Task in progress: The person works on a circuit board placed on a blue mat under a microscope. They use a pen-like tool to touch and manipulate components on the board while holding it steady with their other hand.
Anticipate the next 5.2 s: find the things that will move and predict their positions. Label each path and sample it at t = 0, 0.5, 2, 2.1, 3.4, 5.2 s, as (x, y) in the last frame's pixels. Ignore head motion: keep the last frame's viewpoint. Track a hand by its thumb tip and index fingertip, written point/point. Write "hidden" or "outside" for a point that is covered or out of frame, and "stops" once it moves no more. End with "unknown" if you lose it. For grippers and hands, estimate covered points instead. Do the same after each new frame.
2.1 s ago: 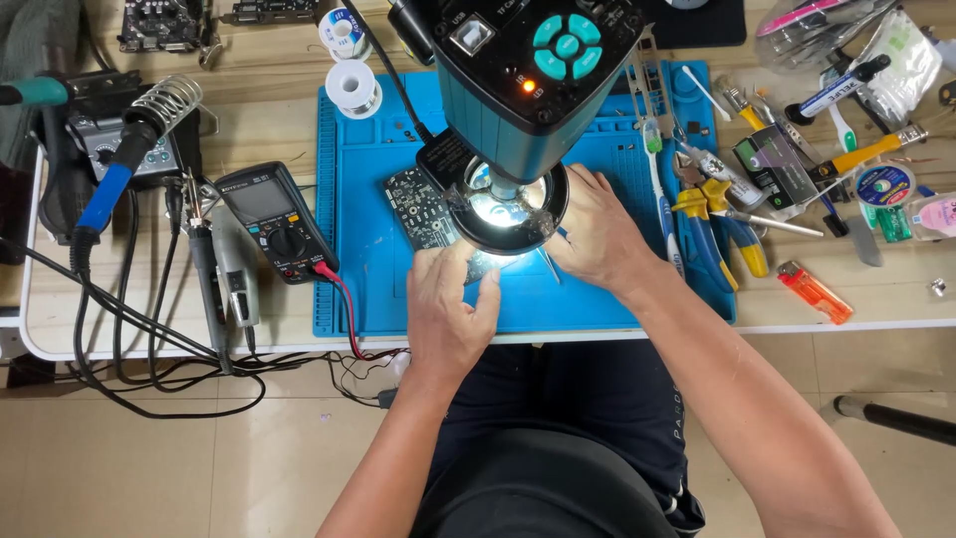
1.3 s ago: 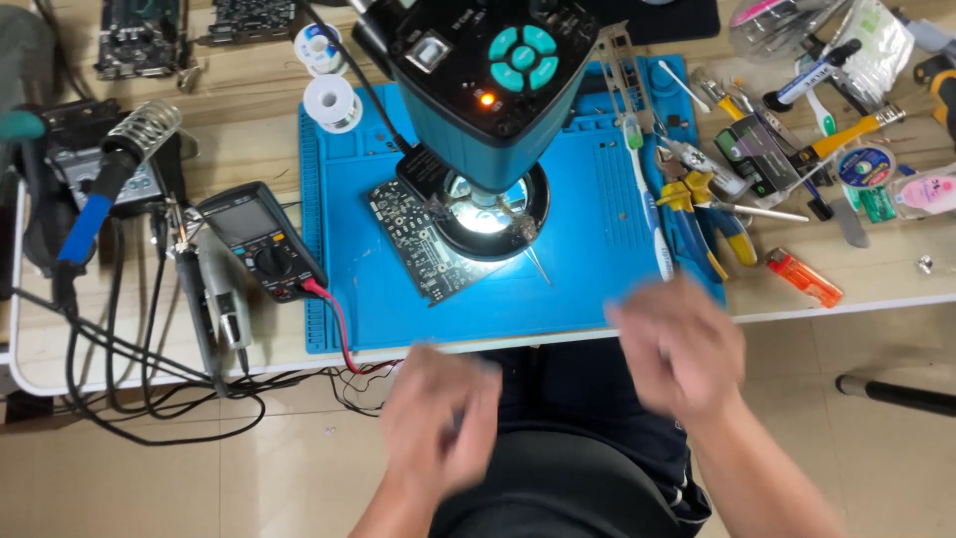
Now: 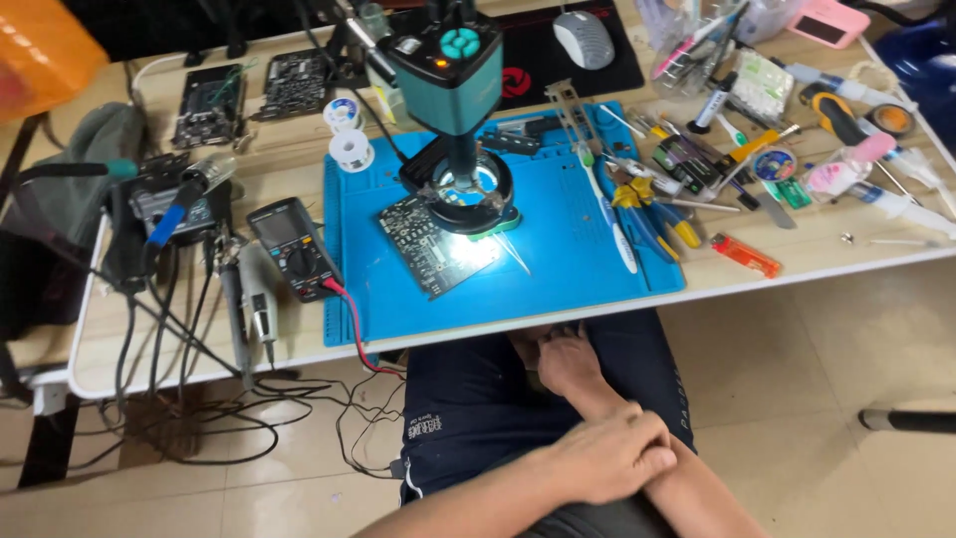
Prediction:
left hand: (666, 455)/(656, 447) (635, 453)/(635, 437) (418, 239)/(404, 214) (426, 235)/(406, 210) (423, 240)/(388, 196) unknown
right hand: (544, 355)/(545, 346) (538, 351)/(543, 357) (544, 241)/(547, 257) (543, 241)/(545, 252) (536, 233)/(537, 245) (547, 216)/(553, 233)

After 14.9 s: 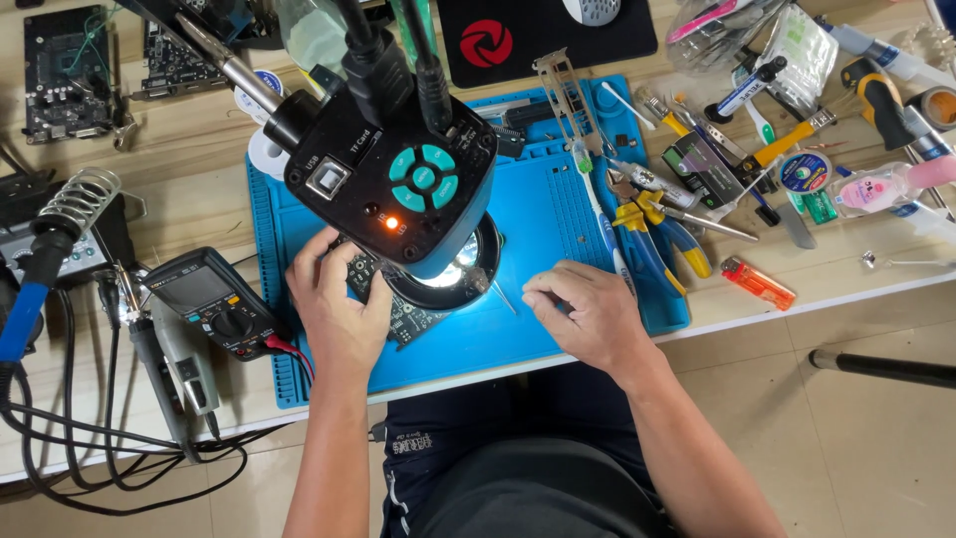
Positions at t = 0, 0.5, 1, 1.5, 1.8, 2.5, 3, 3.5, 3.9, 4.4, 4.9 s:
right hand: (527, 287)/(523, 296) (526, 287)/(523, 296) (526, 288)/(521, 297) (526, 287)/(522, 296) (525, 287)/(521, 296) (525, 288)/(521, 296) (522, 289)/(520, 298) (521, 254)/(525, 273) (528, 214)/(509, 212) (523, 216)/(504, 209) (523, 217)/(498, 210)

